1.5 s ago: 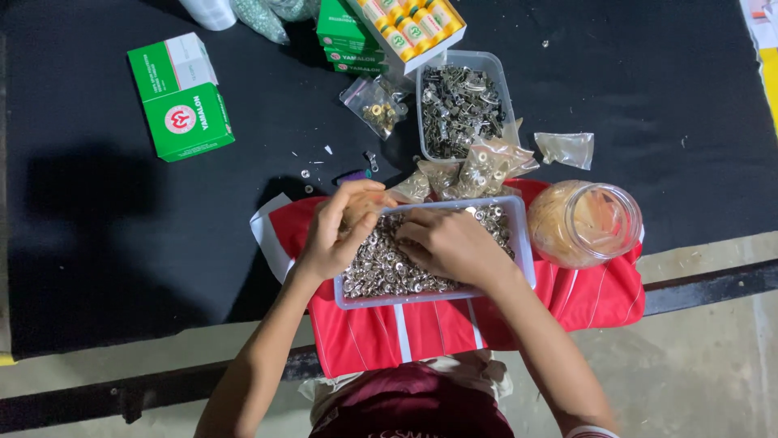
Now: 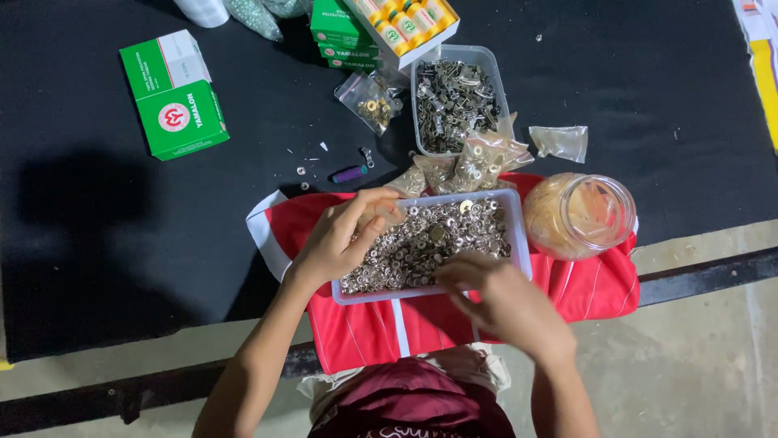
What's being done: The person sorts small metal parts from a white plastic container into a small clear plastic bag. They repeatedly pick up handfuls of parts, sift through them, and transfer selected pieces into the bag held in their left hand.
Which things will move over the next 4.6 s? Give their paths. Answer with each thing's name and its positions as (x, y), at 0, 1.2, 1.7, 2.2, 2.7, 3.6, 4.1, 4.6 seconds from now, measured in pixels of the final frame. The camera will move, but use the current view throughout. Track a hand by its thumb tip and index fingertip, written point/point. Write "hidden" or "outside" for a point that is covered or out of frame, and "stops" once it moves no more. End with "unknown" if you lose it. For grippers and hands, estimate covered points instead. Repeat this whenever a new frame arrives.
small clear plastic bag: (379, 217) (387, 234) (382, 229) (383, 237) (378, 244) (380, 248) stops
left hand: (383, 219)/(397, 196) (375, 239)/(398, 215) (391, 235)/(400, 218) (408, 242)/(412, 227) (404, 237)/(410, 236) (405, 256)/(405, 231) (396, 250)/(396, 240) (383, 249)/(403, 239)
right hand: (446, 295)/(438, 286) (411, 251)/(412, 241) (406, 248)/(409, 230) (416, 241)/(408, 229) (414, 246)/(408, 230) (400, 252)/(399, 247) (429, 278)/(429, 252) (408, 263)/(405, 239)

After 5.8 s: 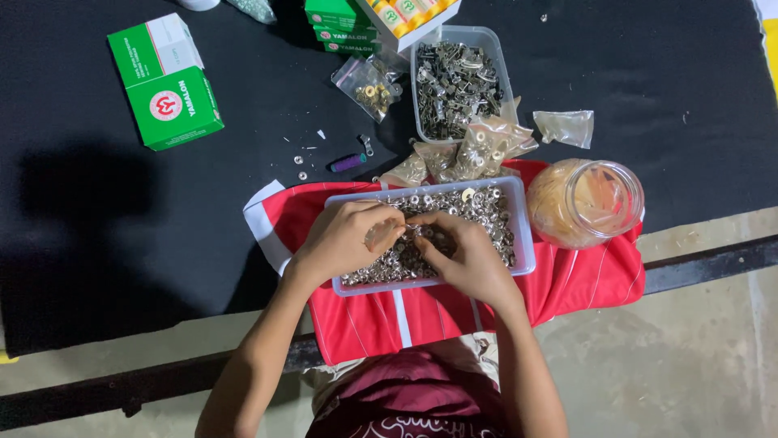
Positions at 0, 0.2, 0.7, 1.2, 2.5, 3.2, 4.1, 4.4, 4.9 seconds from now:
small clear plastic bag: (381, 235) (374, 224) (373, 229) (377, 235) (376, 236) (382, 234) (369, 211) (379, 213) (391, 229)
left hand: (398, 230)/(400, 224) (395, 221)/(394, 216) (401, 223)/(401, 223) (407, 225)/(406, 229) (390, 236)/(405, 215) (411, 245)/(399, 228) (390, 236)/(385, 190) (393, 232)/(397, 180) (408, 246)/(413, 205)
right hand: (417, 245)/(408, 224) (404, 254)/(398, 237) (416, 239)/(416, 229) (423, 233)/(420, 224) (397, 249)/(386, 244) (448, 227)/(451, 217) (463, 252)/(466, 276) (461, 251)/(457, 240) (448, 247)/(451, 225)

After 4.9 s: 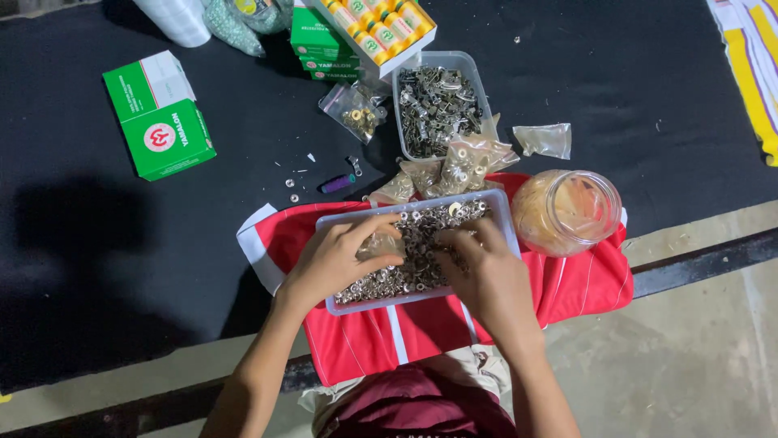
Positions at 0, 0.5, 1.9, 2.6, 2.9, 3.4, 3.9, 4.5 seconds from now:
small clear plastic bag: (381, 246) (381, 248) (391, 272) (386, 264) (385, 265) (386, 261) (372, 253) (389, 238)
left hand: (398, 261)/(401, 221) (400, 270)/(395, 235) (408, 280)/(398, 253) (401, 263)/(390, 251) (401, 267)/(386, 253) (403, 271)/(388, 253) (381, 255)/(377, 237) (402, 239)/(403, 227)
right hand: (438, 260)/(439, 239) (432, 244)/(431, 235) (420, 281)/(421, 250) (437, 268)/(433, 246) (447, 260)/(434, 243) (447, 257)/(437, 237) (443, 247)/(435, 235) (434, 253)/(426, 240)

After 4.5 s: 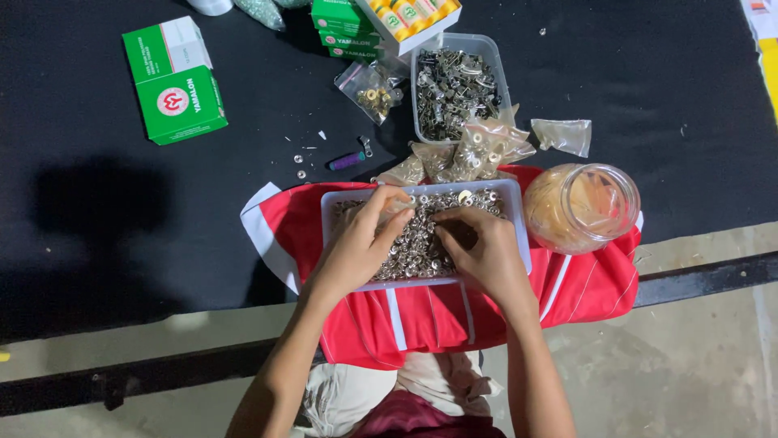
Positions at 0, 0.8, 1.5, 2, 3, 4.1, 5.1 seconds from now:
small clear plastic bag: (395, 211) (392, 208) (377, 210) (361, 197) (360, 208) (388, 212) (430, 234)
left hand: (409, 212)/(410, 200) (391, 198)/(402, 194) (365, 185)/(381, 182) (349, 181)/(356, 166) (343, 186)/(366, 179) (429, 240)/(397, 202) (444, 240)/(443, 217)
right hand: (441, 232)/(433, 219) (421, 224)/(413, 213) (397, 231)/(398, 211) (408, 228)/(403, 210) (393, 256)/(391, 250) (433, 239)/(436, 216) (456, 224)/(462, 212)

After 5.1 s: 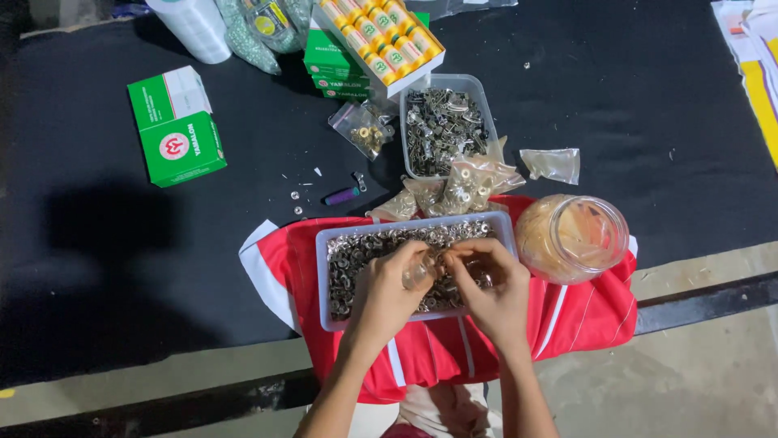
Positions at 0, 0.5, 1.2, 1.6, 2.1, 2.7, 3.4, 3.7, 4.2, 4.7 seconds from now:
small clear plastic bag: (421, 270) (418, 278) (396, 269) (393, 255) (388, 256) (386, 260) (384, 259) (385, 258) (391, 268) (391, 269)
left hand: (434, 276)/(433, 254) (419, 286)/(432, 257) (402, 279)/(389, 273) (407, 256)/(404, 249) (407, 265)/(406, 244) (403, 261)/(406, 242) (397, 256)/(403, 248) (402, 259)/(406, 251) (406, 274)/(411, 249) (410, 276)/(412, 254)
right hand: (445, 260)/(450, 249) (419, 298)/(429, 276) (427, 286)/(441, 248) (419, 286)/(428, 242) (423, 282)/(424, 241) (429, 273)/(421, 243) (420, 278)/(414, 246) (427, 273)/(421, 244) (422, 276)/(417, 260) (421, 281)/(416, 268)

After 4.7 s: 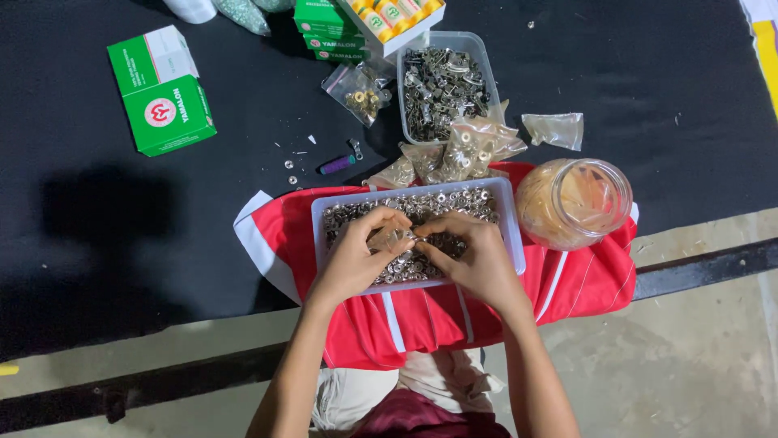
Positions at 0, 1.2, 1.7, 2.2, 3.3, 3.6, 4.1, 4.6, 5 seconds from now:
small clear plastic bag: (389, 236) (388, 240) (385, 237) (382, 234) (373, 227) (375, 229) (379, 234) (386, 238) (383, 244)
left hand: (409, 242)/(410, 220) (410, 245)/(417, 233) (411, 244)/(415, 225) (408, 239)/(413, 221) (401, 227)/(403, 218) (403, 228)/(405, 219) (407, 237)/(410, 225) (408, 247)/(409, 226) (395, 251)/(410, 231)
right hand: (420, 247)/(415, 235) (415, 253)/(419, 244) (423, 245)/(419, 239) (420, 244)/(421, 237) (416, 240)/(418, 226) (416, 239)/(419, 229) (416, 241)/(416, 228) (429, 234)/(430, 222) (394, 255)/(389, 250)

